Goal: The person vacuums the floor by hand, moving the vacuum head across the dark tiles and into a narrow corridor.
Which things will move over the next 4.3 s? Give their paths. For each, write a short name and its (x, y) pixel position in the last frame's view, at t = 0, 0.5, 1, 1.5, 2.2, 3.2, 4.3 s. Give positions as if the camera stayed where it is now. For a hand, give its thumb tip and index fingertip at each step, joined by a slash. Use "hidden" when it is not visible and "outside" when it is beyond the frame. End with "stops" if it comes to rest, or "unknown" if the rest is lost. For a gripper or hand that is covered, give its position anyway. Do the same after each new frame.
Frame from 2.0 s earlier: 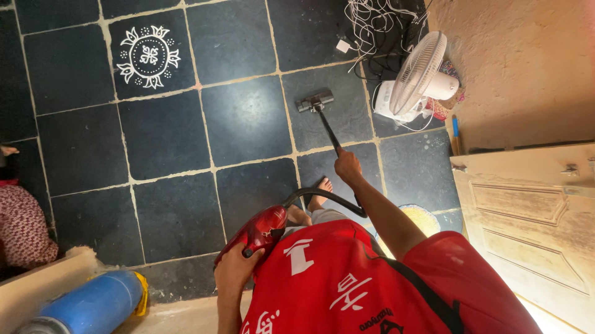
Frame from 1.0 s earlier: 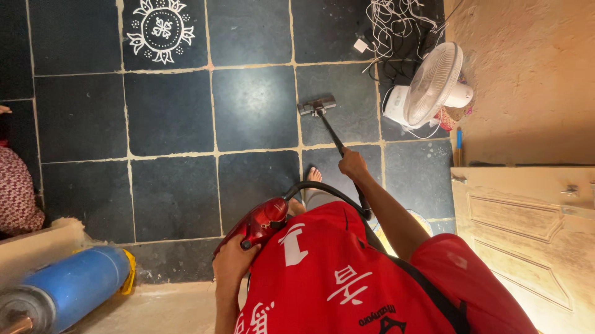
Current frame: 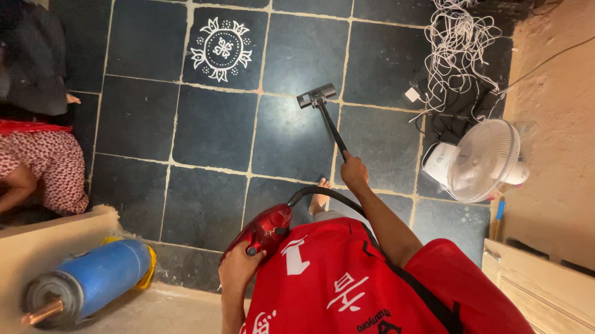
red handheld vacuum cleaner body: (261, 234) (251, 204) (232, 160) (212, 114) (215, 142) (197, 143) (192, 71)
black vacuum wand with floor head: (332, 126) (330, 96) (319, 54) (315, 16) (310, 60) (273, 36) (296, 1)
left hand: (264, 252)/(250, 245) (255, 225)/(241, 223) (233, 177)/(220, 180) (210, 129)/(199, 137) (219, 156)/(207, 163) (198, 156)/(189, 165) (189, 83)/(179, 92)
right hand: (346, 164)/(346, 150) (338, 125)/(338, 121) (326, 82)/(326, 79) (318, 46)/(320, 41) (310, 96)/(314, 84) (271, 65)/(274, 60) (300, 38)/(306, 34)

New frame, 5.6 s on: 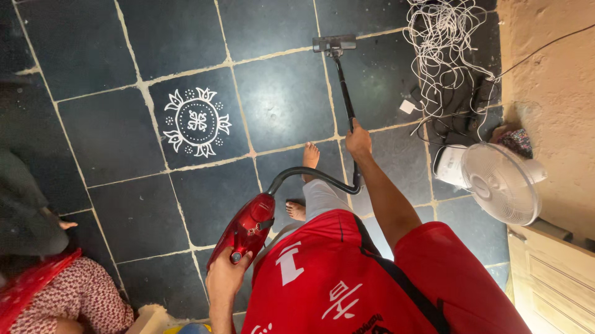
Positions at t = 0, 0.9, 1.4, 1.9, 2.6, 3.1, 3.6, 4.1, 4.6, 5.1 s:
red handheld vacuum cleaner body: (246, 231) (252, 170) (244, 185) (250, 191) (251, 158) (234, 111) (210, 84) (194, 70) (192, 41) outside
black vacuum wand with floor head: (344, 87) (348, 14) (342, 55) (342, 71) (347, 25) outside outside outside outside outside
left hand: (250, 252)/(235, 252) (254, 191)/(238, 195) (248, 202)/(233, 205) (254, 209)/(239, 207) (256, 177)/(237, 178) (238, 129)/(221, 131) (212, 104)/(197, 105) (198, 86)/(179, 87) (197, 52)/(184, 64) outside/(195, 18)
right hand: (350, 132)/(355, 119) (350, 58)/(357, 44) (349, 112)/(355, 95) (351, 120)/(357, 106) (354, 66)/(360, 54) (352, 13)/(351, 6) outside outside outside outside

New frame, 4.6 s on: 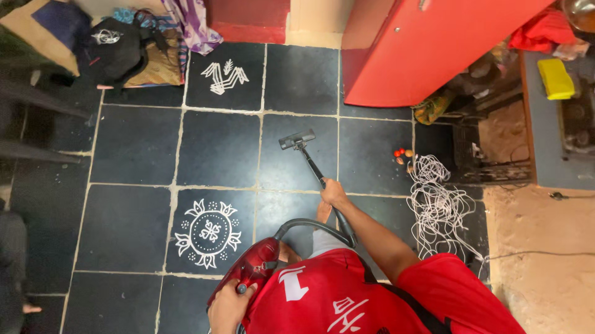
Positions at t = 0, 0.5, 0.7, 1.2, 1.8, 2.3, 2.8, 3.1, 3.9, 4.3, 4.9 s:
red handheld vacuum cleaner body: (251, 268) (269, 238) (276, 231) (281, 227) (276, 247) (261, 270) (238, 289) (229, 304) (229, 290) (243, 278) (268, 292)
black vacuum wand with floor head: (311, 163) (312, 128) (310, 116) (308, 102) (308, 134) (283, 154) (249, 154) (240, 159) (214, 146) (211, 140) (213, 193)
left hand: (255, 286)/(238, 281) (277, 250)/(260, 256) (283, 244)/(269, 254) (285, 241)/(280, 258) (283, 258)/(270, 267) (269, 280)/(254, 286) (248, 302)/(242, 314) (243, 320)/(232, 327) (244, 301)/(238, 312) (261, 284)/(260, 296) (288, 291)/(279, 304)
right hand: (322, 190)/(322, 176) (321, 145)/(318, 135) (321, 134)/(317, 126) (316, 121)/(314, 108) (329, 162)/(324, 146) (310, 181)/(300, 166) (268, 172)/(261, 160) (259, 178)/(253, 167) (232, 160)/(228, 156) (238, 149)/(227, 141) (256, 191)/(238, 187)

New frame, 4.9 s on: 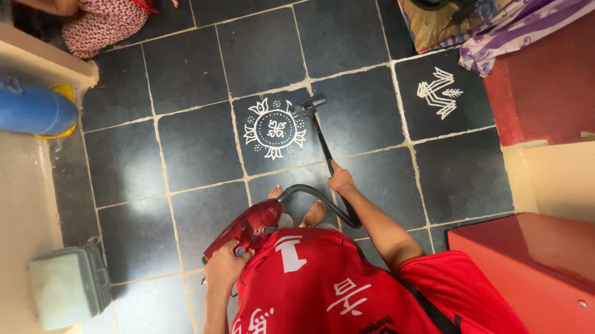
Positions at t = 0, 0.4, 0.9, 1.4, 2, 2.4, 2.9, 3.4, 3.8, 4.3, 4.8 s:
red handheld vacuum cleaner body: (247, 230) (235, 244) (238, 240) (239, 251) (222, 284) (222, 308) outside (230, 313) (238, 250) (287, 186) (345, 108)
black vacuum wand with floor head: (321, 137) (290, 145) (310, 134) (314, 156) (290, 150) (296, 179) (300, 218) (301, 191) (338, 156) (411, 166) (448, 133)
left hand: (253, 252)/(239, 244) (244, 267)/(232, 266) (246, 262)/(232, 257) (244, 273)/(232, 271) (226, 307)/(215, 303) (226, 329)/(215, 330) outside (229, 333)/(217, 329) (238, 269)/(227, 260) (280, 205)/(268, 189) (335, 121)/(327, 107)
right hand: (335, 179)/(333, 159) (311, 181)/(307, 163) (321, 172)/(321, 156) (327, 200)/(327, 180) (302, 186)/(302, 168) (307, 214)/(308, 195) (318, 261)/(318, 238) (311, 229)/(312, 211) (338, 195)/(342, 179) (385, 193)/(402, 183) (422, 156)/(436, 149)

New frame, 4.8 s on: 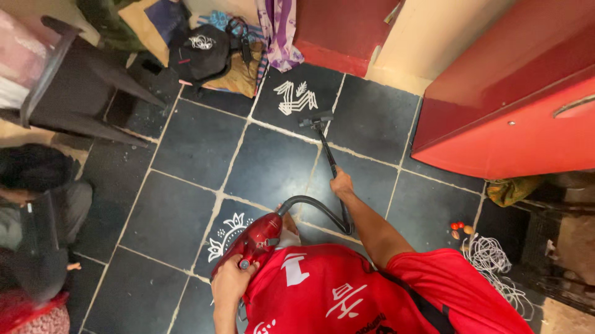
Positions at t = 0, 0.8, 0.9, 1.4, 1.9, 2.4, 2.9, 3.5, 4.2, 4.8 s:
red handheld vacuum cleaner body: (252, 244) (213, 156) (218, 146) (251, 76) (267, 31) (275, 12) outside outside outside outside
black vacuum wand with floor head: (326, 148) (303, 101) (306, 93) (333, 41) (343, 13) outside outside outside outside outside
left hand: (257, 263)/(242, 257) (213, 168)/(204, 167) (217, 158)/(209, 158) (251, 84)/(241, 88) (266, 40)/(253, 45) (277, 21)/(265, 26) outside outside outside outside
right hand: (334, 178)/(335, 163) (307, 133)/(312, 125) (311, 128)/(316, 119) (339, 73)/(342, 67) (346, 40)/(351, 38) (357, 31)/(361, 25) outside outside outside outside

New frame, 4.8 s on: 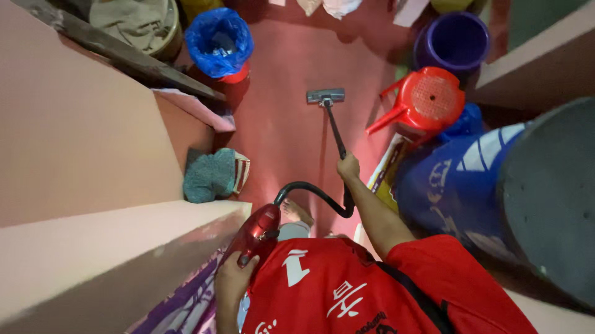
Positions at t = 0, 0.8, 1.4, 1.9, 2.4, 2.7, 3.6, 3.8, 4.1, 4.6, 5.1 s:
red handheld vacuum cleaner body: (254, 238) (282, 158) (349, 163) (373, 170) (397, 188) (408, 208) (407, 264) (395, 283) (377, 316) outside outside
black vacuum wand with floor head: (335, 128) (316, 41) (296, 85) (305, 163) (312, 227) (301, 249) (289, 321) outside outside outside outside
left hand: (257, 257)/(246, 260) (290, 166)/(277, 178) (363, 159)/(353, 171) (385, 153)/(384, 169) (398, 171)/(410, 181) (407, 193)/(419, 197) (409, 250)/(419, 245) (396, 270)/(406, 264) (376, 306)/(388, 300) outside outside
right hand: (342, 157)/(344, 154) (333, 66)/(330, 58) (333, 72)/(313, 73) (311, 115)/(301, 134) (305, 185)/(296, 199) (304, 214)/(295, 228) (288, 287)/(283, 297) (280, 302)/(271, 312) (269, 303)/(265, 311) outside outside

